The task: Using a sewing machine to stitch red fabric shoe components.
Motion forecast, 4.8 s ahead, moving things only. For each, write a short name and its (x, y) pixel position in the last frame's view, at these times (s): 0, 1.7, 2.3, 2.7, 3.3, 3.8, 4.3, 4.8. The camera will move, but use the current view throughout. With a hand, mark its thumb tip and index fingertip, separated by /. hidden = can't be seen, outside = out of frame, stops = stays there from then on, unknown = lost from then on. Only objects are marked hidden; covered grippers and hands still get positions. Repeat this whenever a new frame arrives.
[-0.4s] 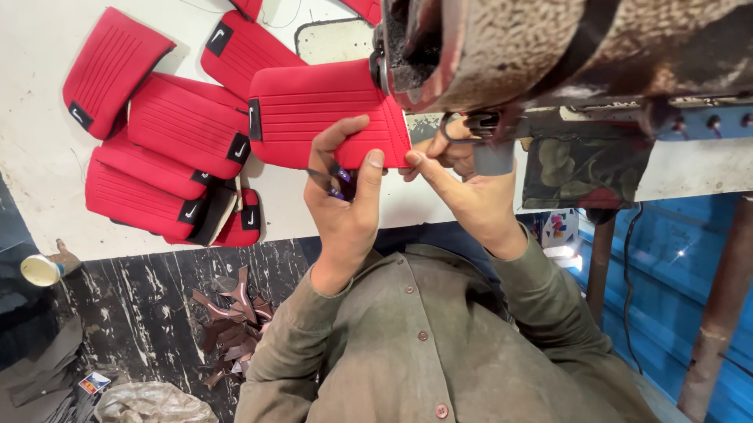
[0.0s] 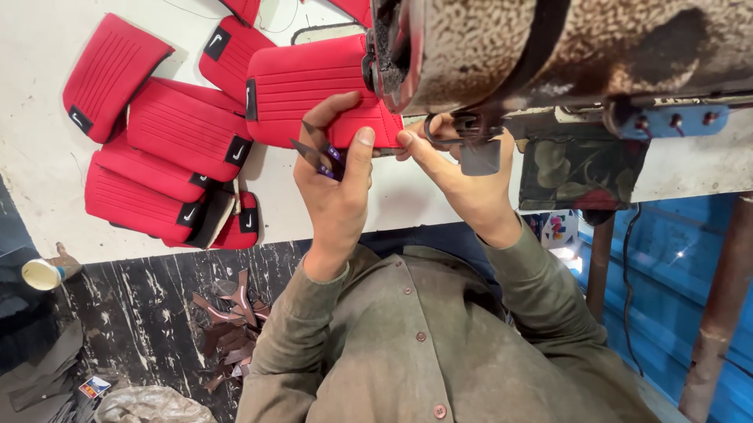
red padded shoe tongue with black label: (322, 94) (278, 45) (274, 55) (272, 60) (308, 58) stops
red padded shoe tongue with black label: (239, 59) (239, 59) (239, 59) (239, 59) (199, 147) (275, 221) (269, 168) (348, 229)
purple-handled thread snips: (322, 156) (306, 83) (230, 46) (246, 78) (230, 219) (279, 240) (314, 216) (316, 247)
left hand: (369, 132)/(351, 99) (353, 76)/(344, 44) (271, 32)/(266, 57) (277, 70)/(249, 30) (244, 186)/(193, 156) (312, 222)/(316, 194) (352, 191)/(338, 164) (347, 244)/(357, 193)

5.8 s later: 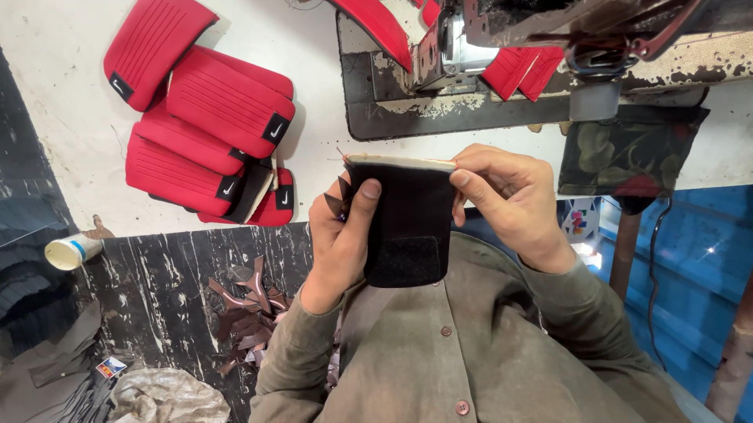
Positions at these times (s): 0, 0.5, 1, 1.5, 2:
red padded shoe tongue with black label: (406, 220) (394, 206) (406, 216) (397, 156) (395, 170)
purple-handled thread snips: (340, 202) (332, 190) (345, 199) (420, 221) (415, 217)
left hand: (373, 185)/(389, 176) (365, 169)/(379, 162) (381, 175)/(384, 158) (409, 198)/(423, 159) (418, 193)/(413, 173)
right hand: (459, 176)/(447, 179) (457, 165)/(436, 160) (455, 176)/(448, 173) (451, 174)/(434, 162) (447, 183)/(436, 173)

